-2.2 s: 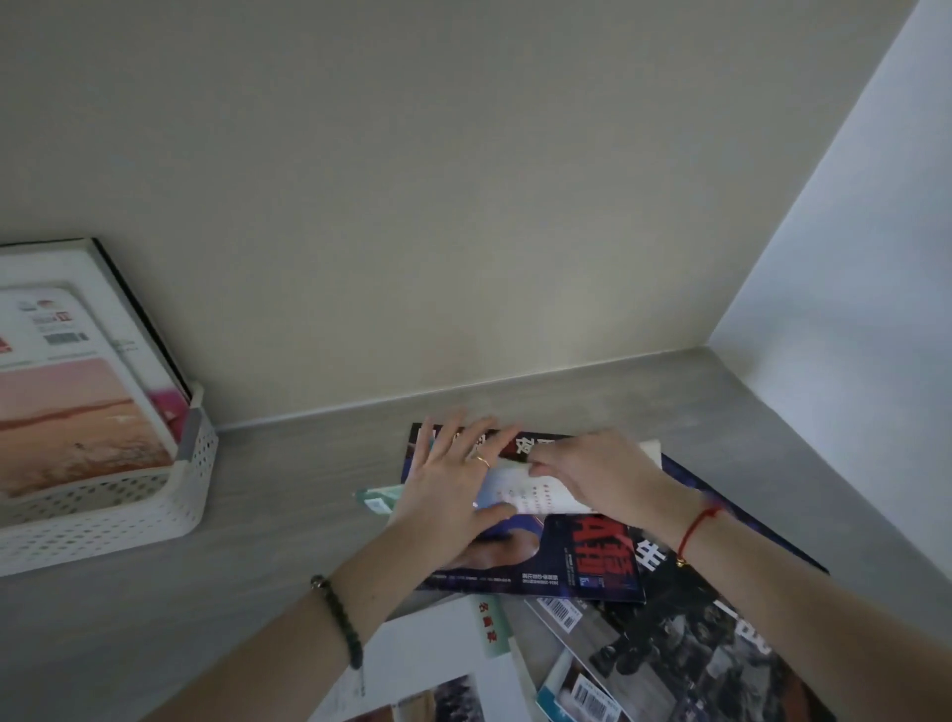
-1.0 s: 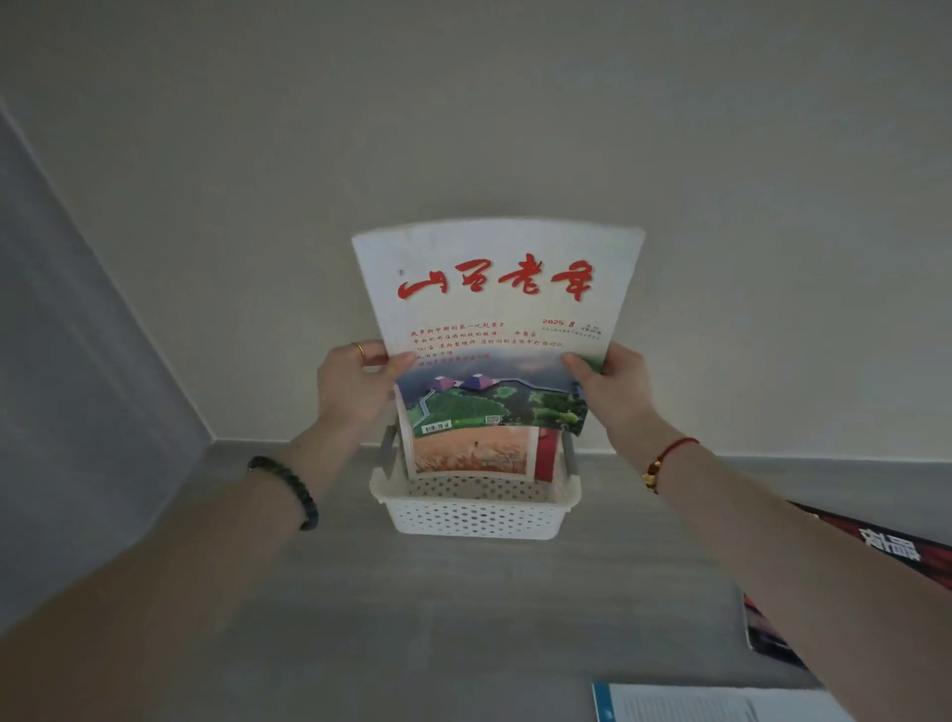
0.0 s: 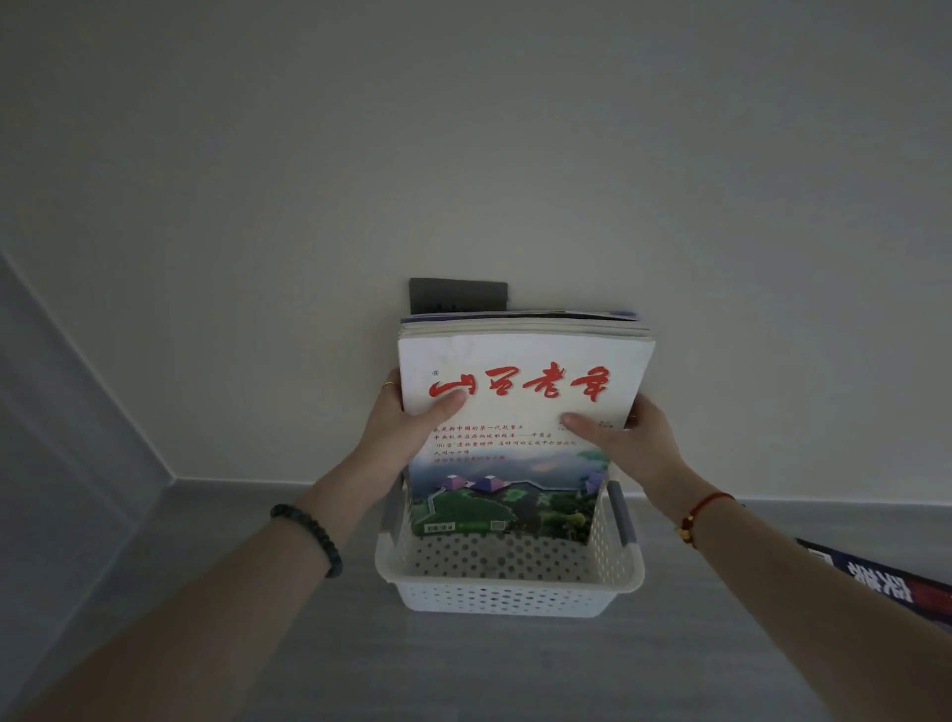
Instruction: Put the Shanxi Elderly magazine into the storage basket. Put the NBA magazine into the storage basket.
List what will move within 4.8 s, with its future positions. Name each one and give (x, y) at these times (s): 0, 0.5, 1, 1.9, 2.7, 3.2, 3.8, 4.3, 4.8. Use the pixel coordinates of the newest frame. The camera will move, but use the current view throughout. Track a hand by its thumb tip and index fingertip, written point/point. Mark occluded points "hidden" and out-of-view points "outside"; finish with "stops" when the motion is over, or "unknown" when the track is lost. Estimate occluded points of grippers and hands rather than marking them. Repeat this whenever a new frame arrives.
Shanxi Elderly magazine with green landscape cover: (516, 436) (517, 416) (525, 437) (512, 436) (512, 436) (512, 436) (512, 436) (512, 436) hidden
white NBA magazine with a large 3: (890, 588) (890, 588) (890, 588) (890, 588) (934, 666) outside (622, 366) (528, 411) (523, 438)
bunch of magazines with an orange-pink front cover: (524, 322) (520, 297) (530, 320) hidden hidden hidden hidden hidden hidden
left hand: (466, 395)/(443, 375) (451, 381)/(436, 358) (463, 391)/(420, 368) outside/(815, 695) outside outside (522, 436)/(536, 410) (434, 441)/(429, 434) (436, 458)/(415, 452)
right hand: (560, 422)/(580, 398) (566, 402)/(581, 373) (574, 424)/(613, 389) outside outside outside (781, 446)/(782, 396) (614, 429)/(607, 440) (613, 441)/(626, 435)

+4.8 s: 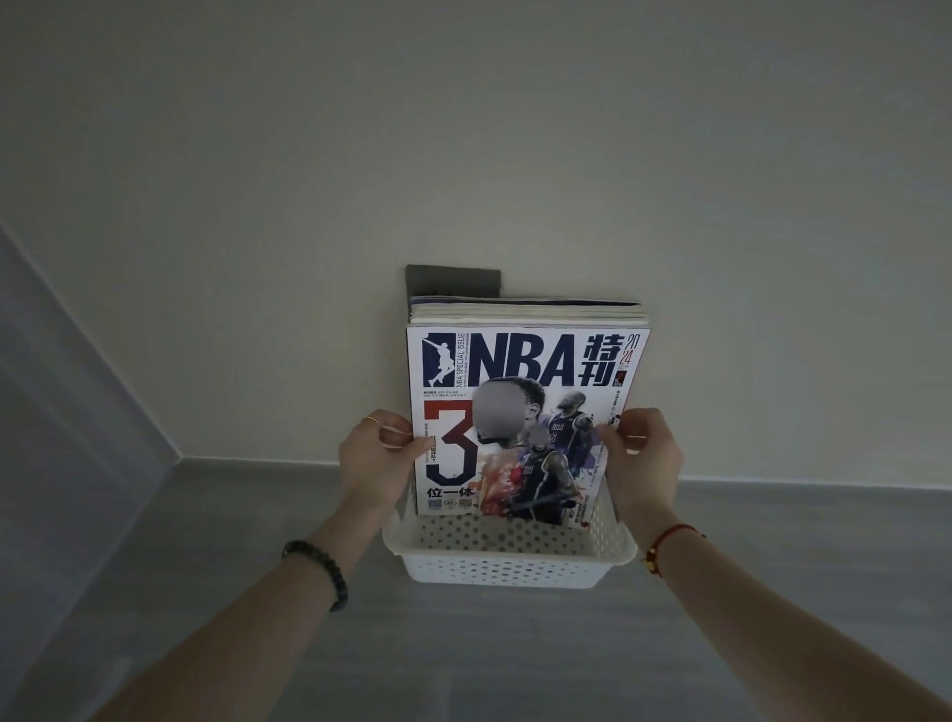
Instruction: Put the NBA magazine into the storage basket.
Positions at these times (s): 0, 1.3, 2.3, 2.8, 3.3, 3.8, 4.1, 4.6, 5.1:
white NBA magazine with a large 3: (516, 421) hidden (521, 451) (521, 451) (521, 451) hidden hidden hidden hidden
white NBA magazine with blue title, MVP vs DPOY: hidden outside outside (929, 592) (532, 356) (517, 431) (512, 424) stops
left hand: (431, 439)/(411, 433) outside outside outside/(870, 532) (421, 376)/(426, 364) (435, 431)/(413, 426) (441, 429)/(412, 446) (663, 646)/(650, 645) outside
right hand: (602, 424)/(614, 418) outside outside outside/(900, 540) (649, 356)/(630, 339) (600, 422)/(609, 425) (623, 436)/(630, 430) (885, 638)/(878, 610) outside

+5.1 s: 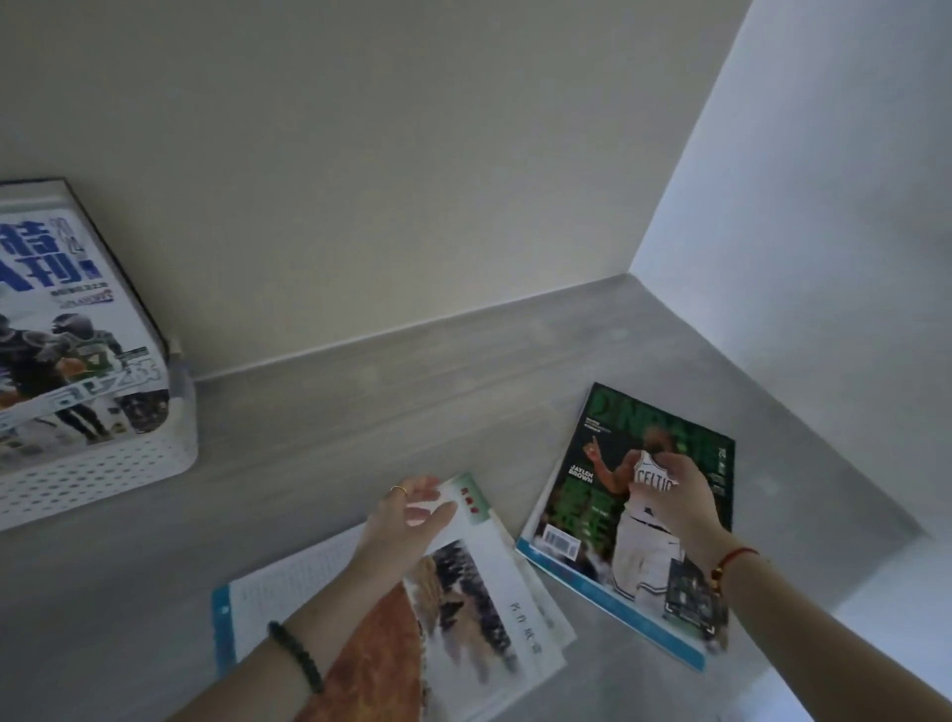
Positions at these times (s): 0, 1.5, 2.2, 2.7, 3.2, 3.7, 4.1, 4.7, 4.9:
dark NBA magazine with green court cover: (637, 506) (413, 369) outside outside outside outside outside stops
left hand: (451, 500)/(440, 477) (344, 380)/(364, 369) outside outside outside outside outside outside (193, 548)/(157, 497)
right hand: (630, 486)/(642, 466) (479, 371)/(458, 385) (46, 260)/(38, 258) (89, 309)/(149, 272) (59, 313)/(120, 269) (45, 302)/(55, 247) (12, 237)/(94, 209) (294, 337)/(332, 294) (411, 445)/(444, 398)

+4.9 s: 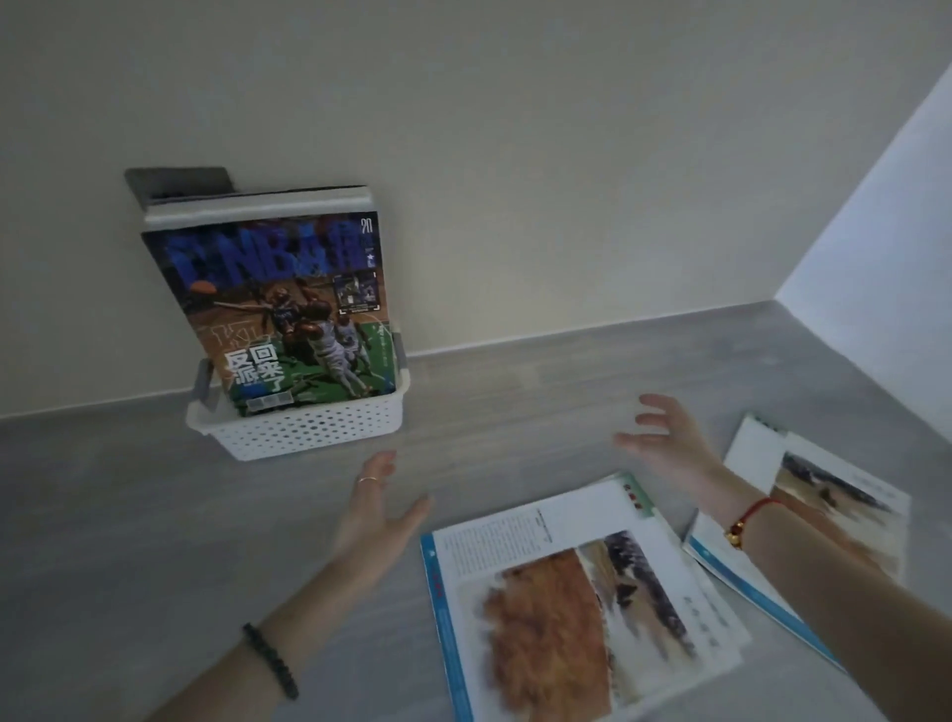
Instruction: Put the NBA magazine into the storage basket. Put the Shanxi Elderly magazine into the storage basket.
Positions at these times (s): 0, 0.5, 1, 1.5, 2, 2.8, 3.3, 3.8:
Shanxi Elderly magazine with brown forest cover: (573, 613) (573, 613) (577, 614) (612, 469) (376, 361) (293, 309) (291, 317) (291, 317)
left hand: (431, 494)/(399, 448) outside/(589, 596) (605, 679)/(591, 619) (535, 461)/(517, 494) (279, 355)/(289, 365) (221, 325)/(187, 323) (240, 363)/(221, 366) (471, 571)/(448, 523)
right hand: (608, 436)/(632, 398) (667, 701)/(649, 568) (703, 671)/(682, 631) (680, 462)/(739, 351) (474, 339)/(475, 320) (374, 295)/(379, 291) (406, 312)/(409, 295) (577, 488)/(579, 453)

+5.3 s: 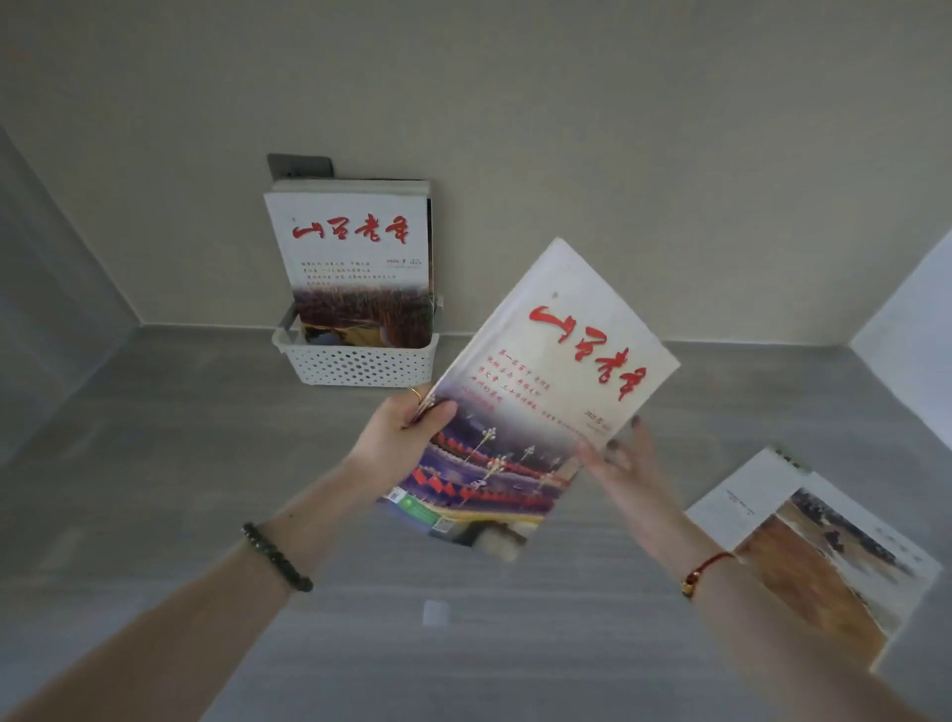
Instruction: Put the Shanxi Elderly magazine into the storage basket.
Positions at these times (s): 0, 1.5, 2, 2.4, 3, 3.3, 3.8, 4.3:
Shanxi Elderly magazine with purple and red cover: (524, 402) (390, 305) (386, 302) stops
Shanxi Elderly magazine with brown forest cover: (811, 566) (811, 566) (811, 566) (811, 566) (811, 566) (812, 565) (813, 544) (702, 434)
left hand: (450, 407)/(458, 424) (310, 257)/(276, 236) (281, 180)/(287, 188) (280, 205)/(261, 202) (636, 442)/(627, 425) (751, 528)/(727, 494) (854, 563)/(804, 535) (672, 446)/(683, 438)
right hand: (569, 442)/(606, 404) (398, 233)/(441, 222) (417, 190)/(441, 201) (457, 248)/(479, 242) (771, 491)/(787, 480) (888, 583)/(928, 595) (880, 541)/(852, 530) (733, 451)/(769, 452)

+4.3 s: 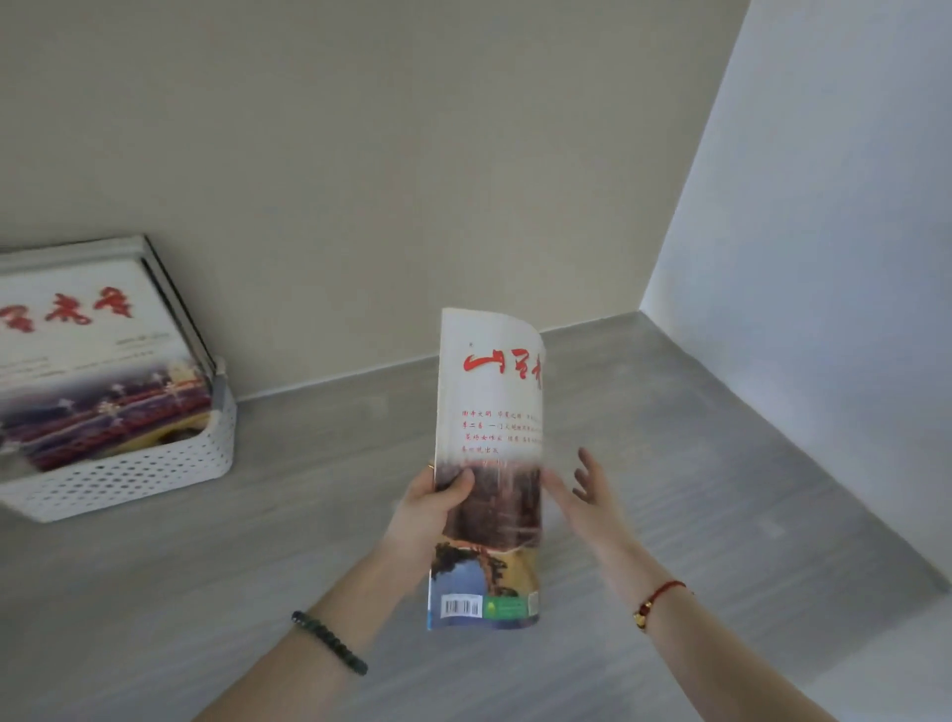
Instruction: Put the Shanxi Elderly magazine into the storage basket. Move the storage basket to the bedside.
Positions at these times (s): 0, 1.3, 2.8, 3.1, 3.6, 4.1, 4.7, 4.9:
Shanxi Elderly magazine with brown forest cover: (488, 469) (54, 374) (14, 354) (26, 357) (13, 361) outside outside outside
white perforated storage basket: (126, 472) (126, 472) (126, 472) (126, 472) (156, 476) (125, 513) outside outside
left hand: (475, 480)/(484, 468) outside outside outside (12, 477)/(22, 452) outside outside outside
right hand: (536, 464)/(575, 446) (168, 355)/(166, 349) (66, 291)/(109, 262) (82, 291)/(138, 245) (62, 318)/(107, 296) (27, 353)/(34, 328) outside outside

